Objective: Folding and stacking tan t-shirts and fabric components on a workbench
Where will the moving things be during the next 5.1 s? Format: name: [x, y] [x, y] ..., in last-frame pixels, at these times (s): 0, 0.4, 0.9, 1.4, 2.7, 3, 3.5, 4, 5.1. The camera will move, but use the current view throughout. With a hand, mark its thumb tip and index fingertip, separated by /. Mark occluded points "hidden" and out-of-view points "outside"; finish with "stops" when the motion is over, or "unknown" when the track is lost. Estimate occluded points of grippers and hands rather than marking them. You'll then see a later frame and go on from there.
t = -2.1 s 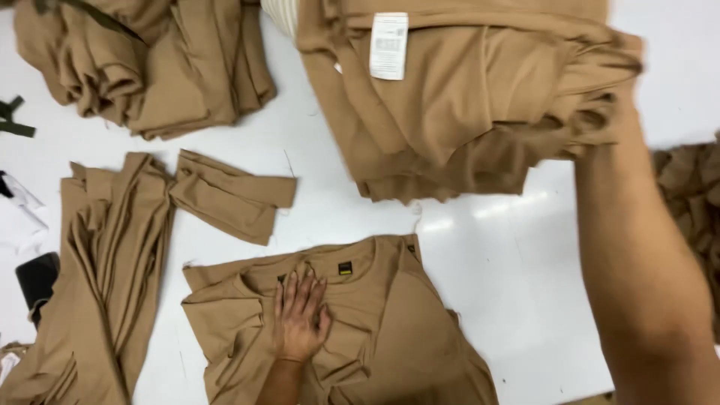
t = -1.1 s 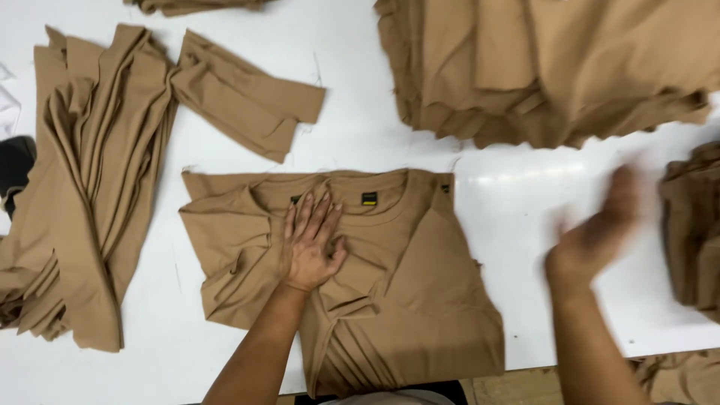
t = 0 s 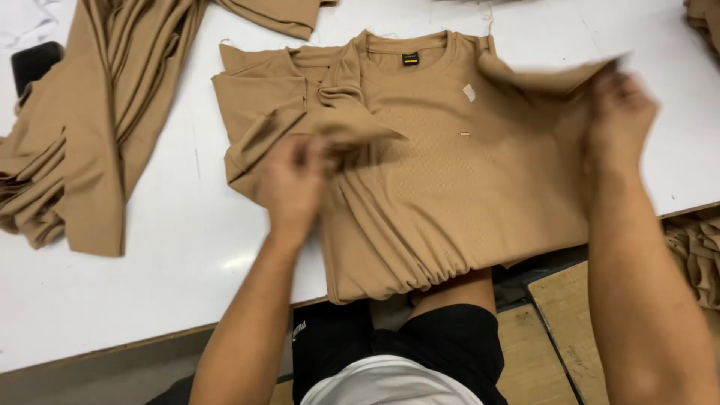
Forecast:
tan t-shirt with chest stickers: [439, 169] [421, 169] [422, 175] [413, 182] [408, 185] [422, 179] [423, 167] [431, 172] [426, 189]
left hand: [329, 155]/[325, 155] [242, 205]/[242, 211] [274, 199]/[267, 216] [234, 120]/[230, 129] [250, 147]/[249, 122] [248, 126]/[255, 123] [239, 112]/[233, 118] [271, 144]/[261, 154] [396, 240]/[393, 234]
right hand: [576, 98]/[568, 98] [558, 150]/[583, 131] [578, 149]/[586, 165] [579, 98]/[593, 107] [610, 105]/[615, 117] [615, 106]/[648, 108] [705, 59]/[681, 49] [668, 89]/[664, 69] [444, 250]/[435, 216]

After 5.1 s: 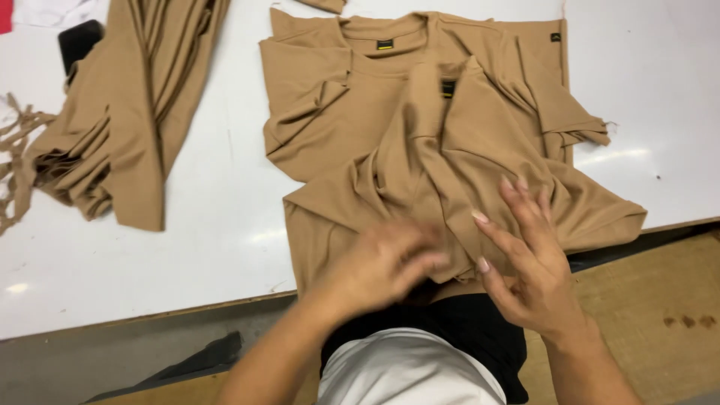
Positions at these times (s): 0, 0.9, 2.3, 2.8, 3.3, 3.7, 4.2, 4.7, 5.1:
tan t-shirt with chest stickers: [461, 186] [447, 194] [434, 165] stops
tan t-shirt: [371, 96] [354, 105] [357, 61] [356, 63] [364, 61] [352, 66] [356, 64] [356, 61] [367, 62]
left hand: [427, 238]/[424, 231] [223, 99]/[200, 98] [230, 108]/[221, 96] [211, 104]/[210, 103] [213, 112]/[212, 109] [198, 103]/[208, 91] [194, 101]/[201, 88] [194, 95]/[200, 84] [214, 100]/[206, 88]
right hand: [476, 250]/[470, 215] [439, 201]/[472, 158] [318, 186]/[321, 113] [318, 188]/[316, 173] [313, 178]/[313, 165] [317, 179]/[313, 168] [320, 180]/[317, 168] [323, 181]/[316, 161] [330, 173]/[331, 113]

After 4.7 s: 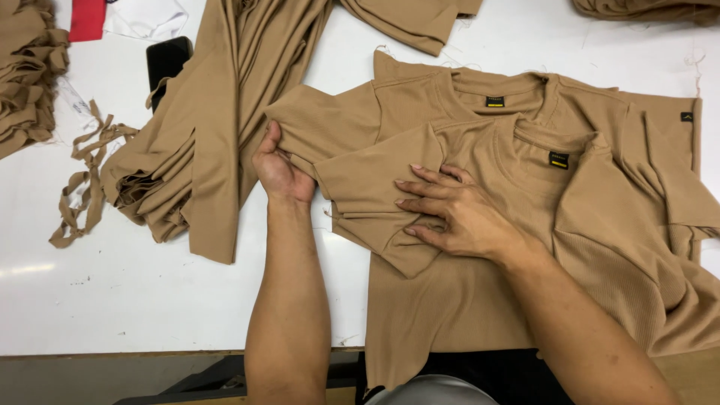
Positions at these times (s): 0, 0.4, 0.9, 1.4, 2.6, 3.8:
tan t-shirt: [456, 110] [463, 111] [467, 110] [470, 109] [490, 112] [482, 121]
left hand: [276, 122]/[283, 111] [293, 128]/[286, 114] [287, 120]/[285, 110] [282, 118]/[285, 114] [364, 135]/[355, 127] [424, 184]/[416, 149]
right hand: [407, 232]/[400, 209] [413, 222]/[419, 159] [415, 218]/[447, 142] unknown

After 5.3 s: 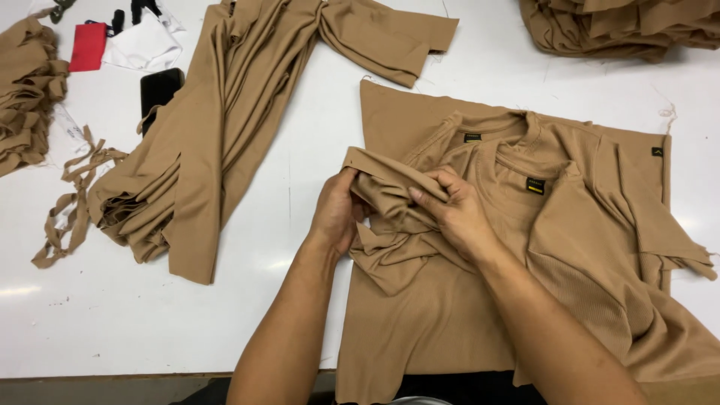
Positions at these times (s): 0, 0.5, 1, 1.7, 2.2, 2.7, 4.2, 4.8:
tan t-shirt with chest stickers: [523, 270] [523, 270] [523, 270] [523, 270] [492, 266] [493, 258] [508, 267] [516, 258]
tan t-shirt: [450, 152] [452, 155] [435, 157] [434, 131] [445, 143] stops
left hand: [364, 169]/[376, 166] [375, 164]/[390, 167] [354, 148]/[364, 147] [283, 164]/[268, 153] [360, 184]/[347, 188] [312, 149]/[305, 157] [310, 143]/[305, 144] [307, 140]/[303, 142]
right hand: [408, 202]/[412, 184] [456, 163]/[435, 161] [466, 162]/[446, 164] [409, 223]/[414, 158] [496, 158]/[502, 140] [428, 193]/[434, 156] [416, 201]/[463, 137] [420, 208]/[476, 128]

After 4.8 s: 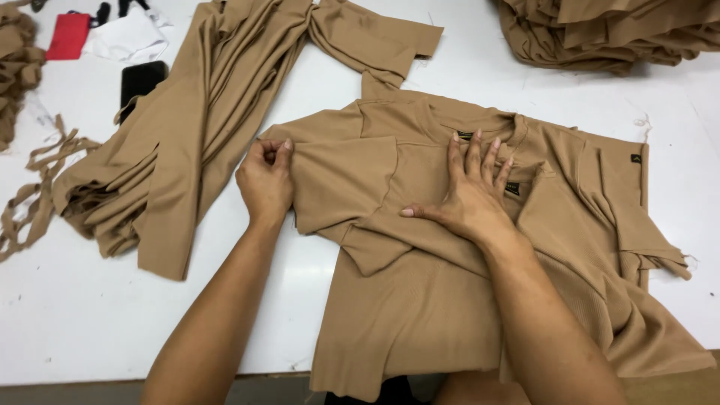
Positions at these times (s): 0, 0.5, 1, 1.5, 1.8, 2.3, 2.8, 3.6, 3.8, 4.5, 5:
tan t-shirt with chest stickers: [495, 264] [492, 251] [480, 262] [475, 269] [473, 268] [453, 271] [473, 275] [470, 269] [465, 268] [444, 250] [444, 250]
tan t-shirt: [444, 133] [444, 133] [444, 133] [444, 133] [444, 133] [444, 133] [429, 163] [433, 162] [430, 163] [439, 159] [445, 161]
left hand: [287, 144]/[283, 146] [267, 143]/[265, 143] [260, 139]/[260, 146] [351, 258]/[353, 237] [339, 301]/[346, 285] [305, 250]/[304, 251] [283, 188]/[274, 194] [241, 160]/[239, 158] [242, 161]/[241, 159] [256, 161]/[242, 147] [384, 238]/[399, 224]
right hand: [400, 215]/[456, 137] [440, 181]/[480, 141] [445, 181]/[458, 164] [463, 183]/[473, 184] [466, 190]/[476, 183] [470, 197]/[468, 194] [463, 195]/[465, 193] [462, 186]/[467, 180] [461, 185]/[465, 179] [392, 253]/[390, 188] [403, 244]/[403, 197]

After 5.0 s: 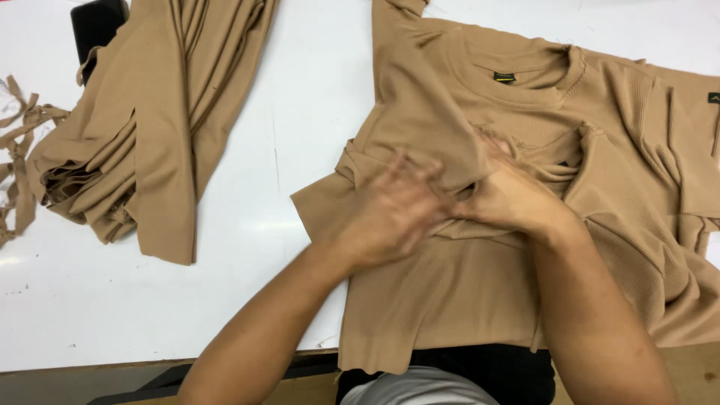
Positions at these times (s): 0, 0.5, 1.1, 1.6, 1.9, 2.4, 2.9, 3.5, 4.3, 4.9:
tan t-shirt: [484, 113] [485, 108] [497, 111] [493, 113] [489, 140] [501, 154] [503, 146] [478, 118] [491, 111] [477, 114]
left hand: [412, 208]/[430, 192] [437, 215]/[445, 180] [360, 156]/[358, 155] [391, 201]/[387, 176] [443, 269]/[457, 270] [447, 277]/[455, 281] [433, 260]/[447, 255] [280, 121]/[238, 100] [421, 207]/[437, 192] [328, 157]/[311, 127]
right hand: [433, 211]/[432, 157] [479, 165]/[467, 123] [510, 125]/[496, 144] [483, 167]/[493, 140] [576, 196]/[535, 141] [525, 171]/[529, 176] [523, 141]/[528, 141] [455, 180]/[447, 170] [462, 196]/[434, 159] [487, 160]/[475, 131]

